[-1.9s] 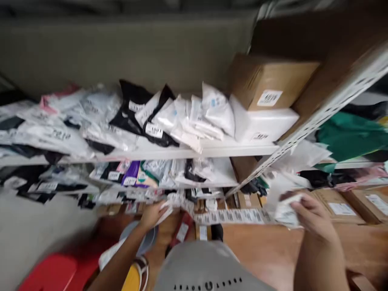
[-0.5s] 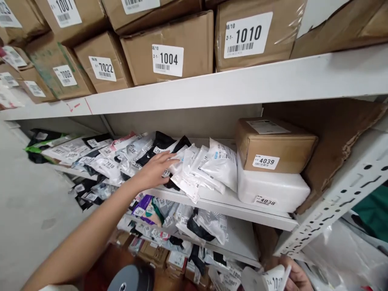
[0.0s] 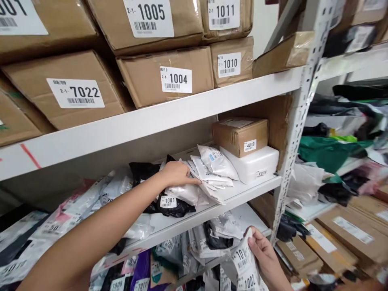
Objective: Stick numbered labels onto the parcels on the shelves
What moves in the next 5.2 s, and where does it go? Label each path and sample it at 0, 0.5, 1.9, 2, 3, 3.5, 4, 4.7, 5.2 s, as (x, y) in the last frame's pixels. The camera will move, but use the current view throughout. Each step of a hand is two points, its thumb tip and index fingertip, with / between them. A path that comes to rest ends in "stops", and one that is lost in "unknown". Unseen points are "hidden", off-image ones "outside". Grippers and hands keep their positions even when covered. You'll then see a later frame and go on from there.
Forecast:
long strip of numbered labels: (244, 267) (225, 268) (195, 219) (194, 219) (193, 217) (192, 221) (191, 219) (199, 222) (208, 238)
white mailer with blue logo: (187, 189) (189, 186) (188, 181) (188, 181) (187, 173) (186, 172) (185, 174) (187, 176) (185, 180)
left hand: (200, 181)/(186, 181) (182, 182)/(191, 184) (188, 184)/(197, 170) (187, 183)/(197, 169) (191, 180)/(192, 179) (192, 189)/(192, 188) (184, 188)/(186, 184) (182, 179)/(188, 179) (177, 188)/(183, 189)
right hand: (248, 237)/(248, 240) (228, 231)/(228, 232) (199, 188)/(195, 189) (199, 187)/(194, 190) (198, 190)/(197, 190) (197, 191)/(194, 192) (200, 187)/(200, 184) (199, 190)/(197, 189) (203, 209)/(205, 214)

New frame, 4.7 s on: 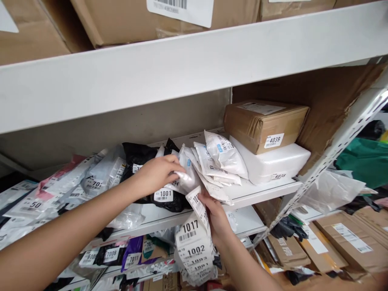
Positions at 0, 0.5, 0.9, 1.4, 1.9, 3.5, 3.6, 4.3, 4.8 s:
long strip of numbered labels: (194, 238) (204, 267) (200, 254) (214, 273) (254, 284) hidden hidden hidden hidden
label numbered 1015: hidden hidden hidden (213, 247) hidden outside outside outside outside
left hand: (178, 176)/(186, 176) (171, 186)/(179, 187) (174, 192)/(180, 184) (208, 242)/(206, 248) (204, 235)/(203, 236) unknown
right hand: (199, 194)/(197, 191) (201, 224)/(203, 228) (205, 217)/(203, 220) (215, 259)/(217, 246) (330, 259)/(279, 263) unknown

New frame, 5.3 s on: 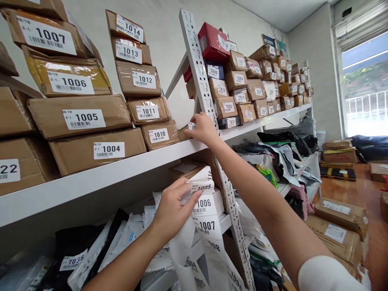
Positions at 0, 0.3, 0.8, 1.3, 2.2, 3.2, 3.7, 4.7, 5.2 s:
long strip of numbered labels: (205, 225) (193, 207) (208, 190) (207, 203) (208, 262) (201, 283) outside outside outside
left hand: (200, 192)/(194, 204) (190, 169)/(191, 168) (199, 150)/(200, 152) (194, 166)/(195, 169) unknown
right hand: (186, 131)/(191, 124) (194, 122)/(190, 123) (201, 117)/(191, 122) (201, 116)/(192, 119) (217, 248)/(223, 250) (248, 232)/(249, 229) (241, 236)/(244, 236) (129, 289)/(130, 290) (130, 276)/(130, 276)

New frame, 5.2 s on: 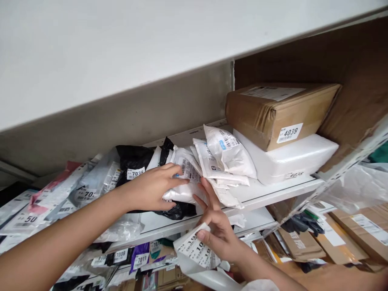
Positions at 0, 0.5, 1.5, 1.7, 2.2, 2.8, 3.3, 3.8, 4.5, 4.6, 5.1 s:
long strip of numbered labels: (199, 255) (194, 245) (183, 255) (184, 253) (230, 279) (228, 280) (234, 282) (228, 272) (246, 282) (240, 272) (221, 251)
white mailer with blue logo: (183, 176) (178, 173) (177, 185) stops
flat white mailer: (226, 194) (226, 194) (226, 194) (226, 194) (212, 191) (205, 187) (203, 187) (204, 188) (200, 192) (199, 194) (196, 197)
left hand: (176, 202)/(191, 183) (189, 182)/(202, 186) (184, 193)/(177, 194) (182, 194)/(177, 194) (199, 220)/(212, 224) (216, 212)/(209, 213) (219, 210)/(209, 210) (213, 209)/(204, 206) (202, 211)/(207, 209) (200, 215)/(209, 214) (205, 194)/(200, 190)
right hand: (198, 233)/(199, 234) (192, 215)/(192, 220) (181, 206)/(182, 194) (173, 238)/(175, 228) (234, 240)/(225, 232) (224, 228)/(220, 231) (227, 225)/(229, 239) (218, 229)/(222, 234) (230, 232)/(220, 223) (223, 220)/(215, 214) (207, 202)/(218, 216)

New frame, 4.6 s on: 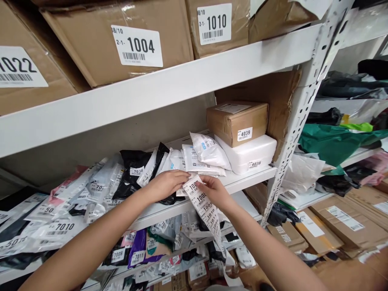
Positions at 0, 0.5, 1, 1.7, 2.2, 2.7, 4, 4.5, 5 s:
long strip of numbered labels: (205, 210) (198, 209) (202, 215) (205, 211) (202, 202) (205, 205) (216, 196) (219, 198) (231, 215)
flat white printed mailer: (196, 161) (196, 161) (196, 161) (201, 157) (202, 155) (200, 156) (201, 151) (202, 154) (202, 156)
left hand: (184, 185)/(190, 186) (188, 175)/(186, 175) (188, 175)/(184, 174) (200, 167)/(192, 168) (196, 166)/(196, 167) (195, 164)/(196, 163) (211, 164)/(212, 163) unknown
right hand: (195, 182)/(192, 183) (188, 177)/(196, 187) (192, 188)/(202, 194) (201, 190)/(201, 192) (198, 164)/(198, 172) (196, 166)/(197, 168) (209, 169)/(210, 169) (214, 169)/(217, 175) (227, 199)/(226, 200)

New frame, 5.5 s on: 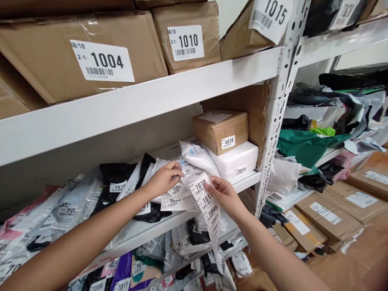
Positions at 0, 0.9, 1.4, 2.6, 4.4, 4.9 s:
long strip of numbered labels: (208, 206) (204, 227) (225, 204) (208, 212) hidden hidden
plump white mailer with blue logo: (199, 158) (199, 158) (197, 160) (198, 160) hidden (212, 179)
flat white printed mailer: (188, 171) (199, 178) (191, 187) stops
left hand: (180, 176)/(185, 178) (192, 183)/(189, 182) (196, 177)/(195, 176) (197, 172)/(192, 174) unknown
right hand: (205, 185)/(201, 185) (199, 201)/(203, 205) (222, 181)/(216, 179) (199, 187)/(202, 191) unknown

